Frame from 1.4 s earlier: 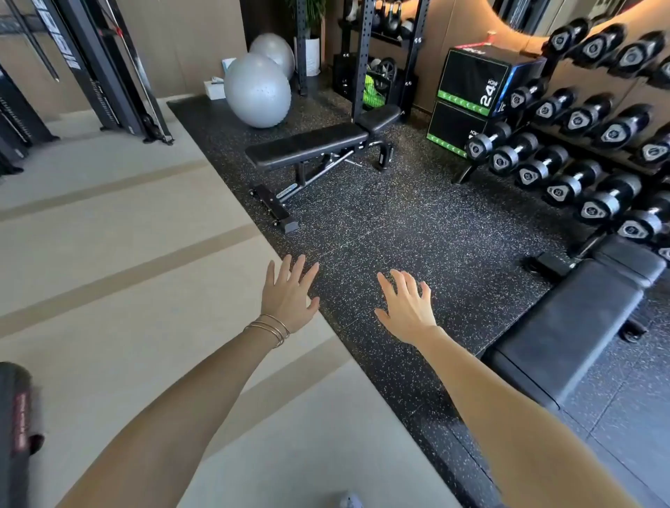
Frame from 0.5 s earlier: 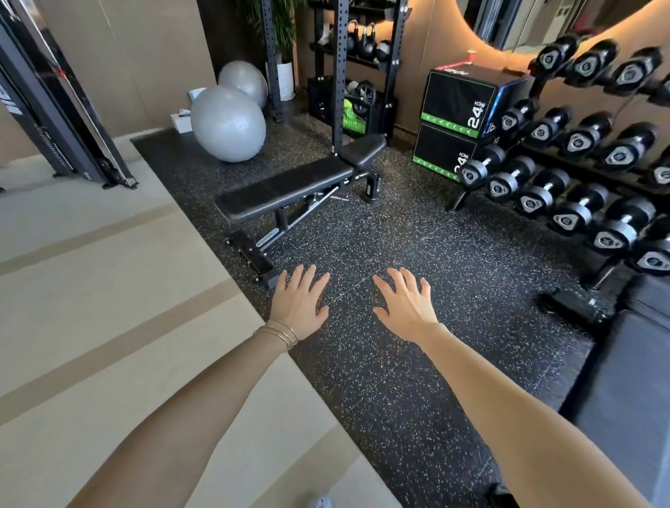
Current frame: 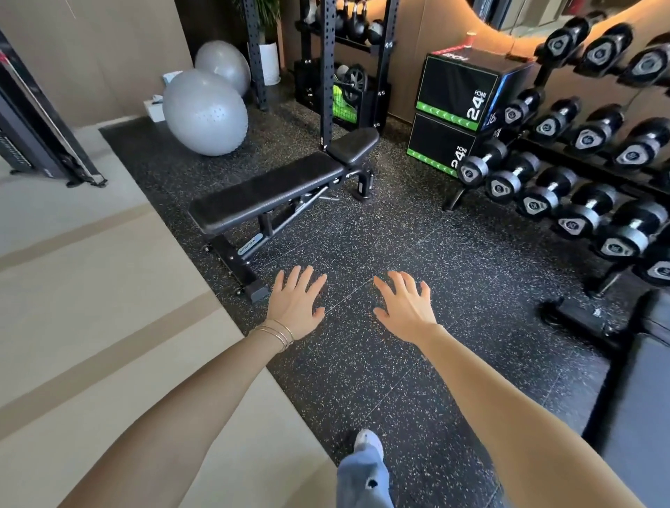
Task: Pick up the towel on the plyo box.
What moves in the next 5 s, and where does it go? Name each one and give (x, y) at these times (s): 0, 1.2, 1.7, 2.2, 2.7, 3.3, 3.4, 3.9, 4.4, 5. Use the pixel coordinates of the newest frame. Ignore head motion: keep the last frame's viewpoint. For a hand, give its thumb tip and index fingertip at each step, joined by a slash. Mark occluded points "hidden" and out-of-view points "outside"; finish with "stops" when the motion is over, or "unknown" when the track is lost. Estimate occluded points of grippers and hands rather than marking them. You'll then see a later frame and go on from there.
left hand: (323, 305)/(324, 271) (367, 146)/(369, 127) (375, 138)/(376, 124) (407, 117)/(407, 105) (416, 107)/(417, 97) (420, 83)/(422, 74) (421, 83)/(423, 75) (432, 77)/(432, 69) (444, 73)/(446, 67) (451, 60)/(455, 55)
right hand: (374, 306)/(377, 274) (400, 147)/(400, 129) (400, 139)/(401, 125) (424, 120)/(425, 110) (435, 110)/(436, 102) (436, 86)/(437, 79) (437, 85)/(438, 79) (446, 80)/(446, 74) (460, 79)/(461, 74) (463, 65)/(466, 61)

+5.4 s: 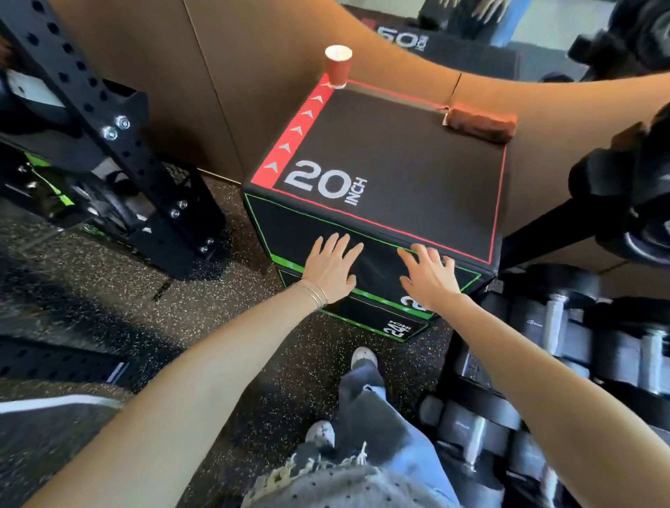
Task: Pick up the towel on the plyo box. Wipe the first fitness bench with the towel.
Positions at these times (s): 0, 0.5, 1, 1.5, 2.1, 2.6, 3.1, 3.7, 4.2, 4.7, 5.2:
brown towel: (481, 124) (481, 124) (481, 124) (481, 124) (483, 118) (440, 141) (376, 190) (359, 198) (325, 223) (262, 382) outside
left hand: (354, 274)/(360, 240) (394, 207)/(399, 182) (419, 170)/(429, 149) (445, 136)/(460, 120) (452, 119)/(463, 109) (408, 148)/(420, 138) (340, 215)/(351, 208) (320, 236)/(313, 214) (299, 306)/(282, 281) (273, 497)/(234, 480) outside
right hand: (402, 276)/(403, 247) (434, 210)/(434, 188) (461, 174)/(465, 155) (487, 147)/(484, 128) (491, 143)/(484, 122) (455, 169)/(440, 148) (398, 218)/(377, 200) (359, 214)/(347, 205) (335, 231)/(320, 232) (283, 385)/(268, 398) outside

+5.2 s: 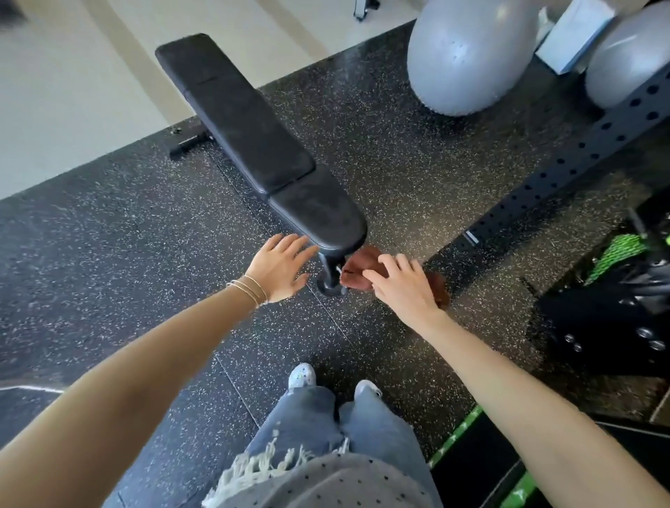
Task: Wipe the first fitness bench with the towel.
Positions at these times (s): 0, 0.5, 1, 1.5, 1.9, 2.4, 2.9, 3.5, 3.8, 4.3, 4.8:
brown towel: (392, 277) (355, 221) (333, 190) (324, 192) (329, 187) (331, 173) (333, 173) (353, 209) (360, 211) (358, 219) (338, 227)
left hand: (309, 274)/(314, 242) (287, 229)/(286, 204) (285, 204)/(281, 186) (286, 205)/(293, 180) (287, 206)/(299, 179) (287, 206)/(299, 178) (287, 207)/(300, 180) (286, 206)/(301, 181) (297, 216)/(319, 195) (298, 222)/(318, 205) (295, 217)/(312, 198)
right hand: (385, 292)/(377, 279) (352, 232)/(344, 227) (330, 198)/(319, 192) (323, 204)/(314, 191) (330, 198)/(321, 188) (331, 183)/(322, 171) (331, 177)/(324, 166) (353, 218)/(346, 203) (363, 219)/(355, 204) (357, 231)/(353, 212) (330, 236)/(325, 225)

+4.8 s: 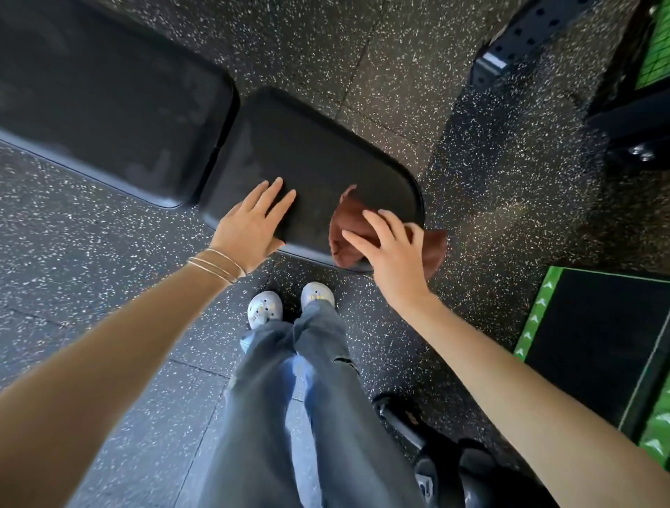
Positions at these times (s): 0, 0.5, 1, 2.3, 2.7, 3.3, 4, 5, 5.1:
brown towel: (384, 238) (364, 247) (292, 142) (233, 169) (322, 245) (281, 215) (279, 137) (171, 158) (168, 166)
left hand: (280, 241)/(289, 188) (244, 233)/(247, 187) (168, 203)/(176, 149) (174, 190)/(182, 139) (166, 207)/(176, 166) (161, 220)/(170, 173) (162, 217)/(169, 170) (73, 150)/(87, 116) (71, 137)/(79, 95)
right hand: (375, 256)/(348, 234) (356, 263)/(331, 249) (279, 151)/(262, 126) (207, 176)/(214, 175) (337, 268)/(296, 257) (288, 232)/(255, 223) (279, 151)/(246, 133) (167, 171)/(150, 129) (165, 182)/(150, 139)

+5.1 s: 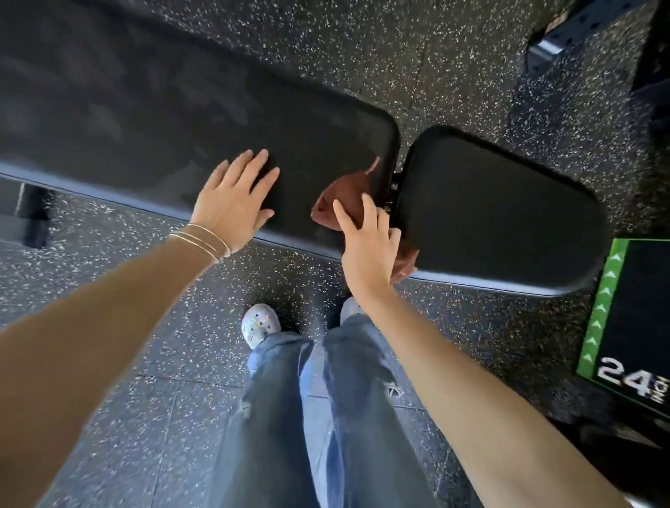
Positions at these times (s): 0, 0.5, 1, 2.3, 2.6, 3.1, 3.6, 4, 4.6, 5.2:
brown towel: (362, 222) (390, 136) (359, 117) (278, 167) (263, 71) (225, 124) (192, 158) (184, 37) (95, 69) outside
left hand: (268, 209)/(272, 167) (261, 227)/(269, 173) (259, 230)/(267, 174) (125, 177)/(143, 114) (96, 165)/(120, 107) (100, 162)/(123, 104) (59, 146)/(61, 85) outside outside outside
right hand: (359, 238)/(341, 199) (392, 144)/(370, 106) (359, 124)/(328, 95) (275, 186)/(250, 148) (255, 65)/(235, 25) (228, 146)/(196, 102) (191, 183)/(157, 144) (165, 19)/outside (95, 81)/(61, 47) (0, 127)/outside

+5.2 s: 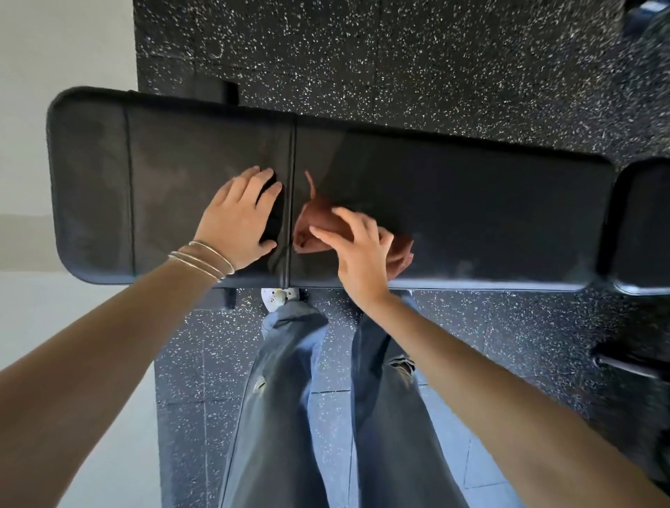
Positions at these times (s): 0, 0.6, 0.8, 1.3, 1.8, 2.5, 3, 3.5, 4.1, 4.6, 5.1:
brown towel: (350, 237) (340, 193) (346, 259) (331, 201) (419, 263) (457, 280) (396, 253) (584, 270) (602, 252) (595, 245) (471, 261)
left hand: (269, 245)/(273, 182) (266, 243)/(268, 181) (265, 242)/(269, 179) (261, 248)/(263, 191) (256, 278)/(261, 231) (287, 272)/(295, 228) (291, 277)/(303, 229) (408, 300)/(425, 259) (468, 279)/(490, 243) (420, 287)/(437, 245) (328, 297)/(331, 248)
right hand: (347, 255)/(316, 230) (342, 216)/(309, 186) (355, 281)/(315, 259) (329, 218)/(292, 189) (423, 272)/(384, 269) (465, 295)/(429, 278) (393, 265)/(366, 237) (583, 280)/(576, 249) (606, 260)/(603, 230) (595, 249)/(588, 221) (466, 267)/(451, 235)

